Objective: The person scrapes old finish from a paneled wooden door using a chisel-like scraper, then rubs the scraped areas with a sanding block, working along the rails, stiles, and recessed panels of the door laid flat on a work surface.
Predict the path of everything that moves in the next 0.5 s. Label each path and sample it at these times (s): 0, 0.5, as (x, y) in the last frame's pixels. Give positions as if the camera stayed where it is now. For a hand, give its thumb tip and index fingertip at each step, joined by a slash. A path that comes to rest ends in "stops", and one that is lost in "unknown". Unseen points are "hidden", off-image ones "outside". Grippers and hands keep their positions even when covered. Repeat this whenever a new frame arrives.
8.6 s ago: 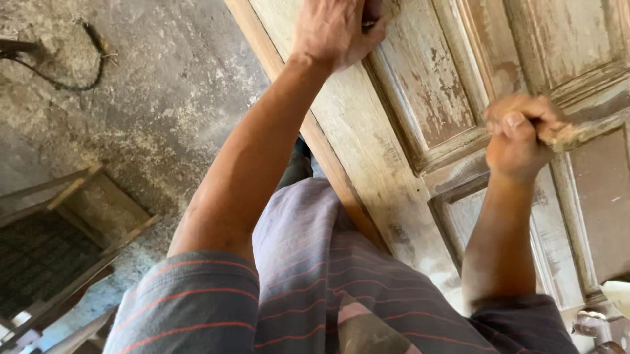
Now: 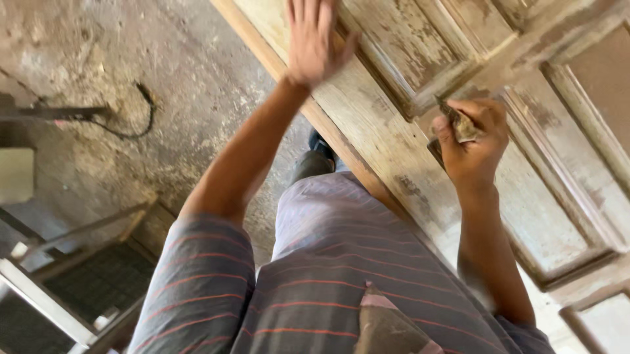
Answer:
wooden-handled chisel scraper: (459, 124) (404, 147)
right hand: (434, 116)/(451, 106) (393, 144)/(410, 131)

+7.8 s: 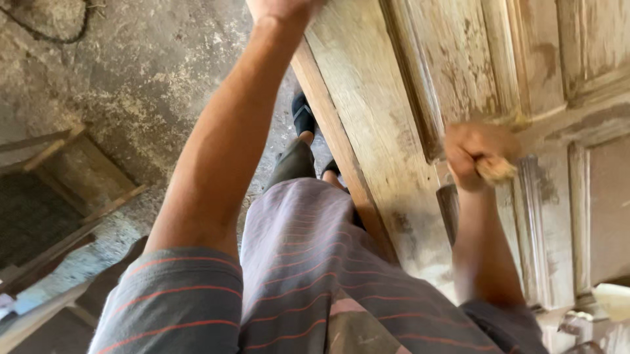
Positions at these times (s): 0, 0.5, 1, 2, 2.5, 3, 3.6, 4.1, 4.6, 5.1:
wooden-handled chisel scraper: (492, 168) (504, 113) (484, 176) (409, 121) (400, 1) (438, 39) (449, 70) (431, 46) outside (457, 39)
right hand: (482, 123)/(484, 135) (468, 61)/(477, 78) (457, 153)/(460, 161) (410, 167)/(456, 155) (491, 162)/(531, 161) (479, 173)/(510, 168) (483, 180)/(514, 175) (482, 180)/(515, 175) (482, 182)/(512, 176) (478, 181)/(509, 177)

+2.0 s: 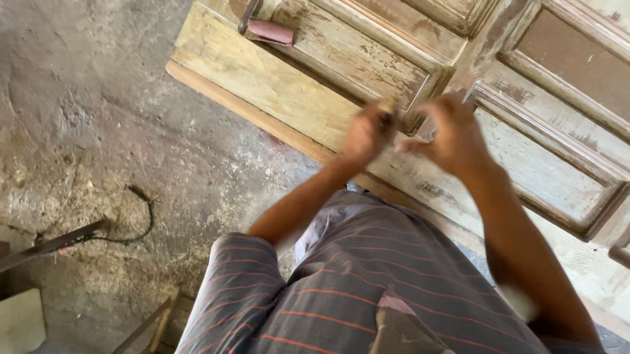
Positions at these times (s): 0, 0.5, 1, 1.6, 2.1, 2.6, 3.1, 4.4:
wooden-handled chisel scraper: (386, 114) (327, 57) (365, 58) (388, 69) (365, 65) (331, 42) (377, 50) (381, 70)
left hand: (394, 110)/(390, 104) (357, 65)/(351, 75) (370, 59)/(364, 67) (388, 72)/(384, 79) (385, 75)/(380, 81) (371, 58)/(365, 66) (382, 61)/(375, 71) (395, 80)/(389, 87)
right hand: (407, 139)/(431, 109) (475, 100)/(504, 77) (476, 115)/(497, 94) (482, 116)/(502, 96) (480, 117)/(501, 95) (483, 118)/(501, 97) (479, 119)/(500, 100) (479, 115)/(499, 97)

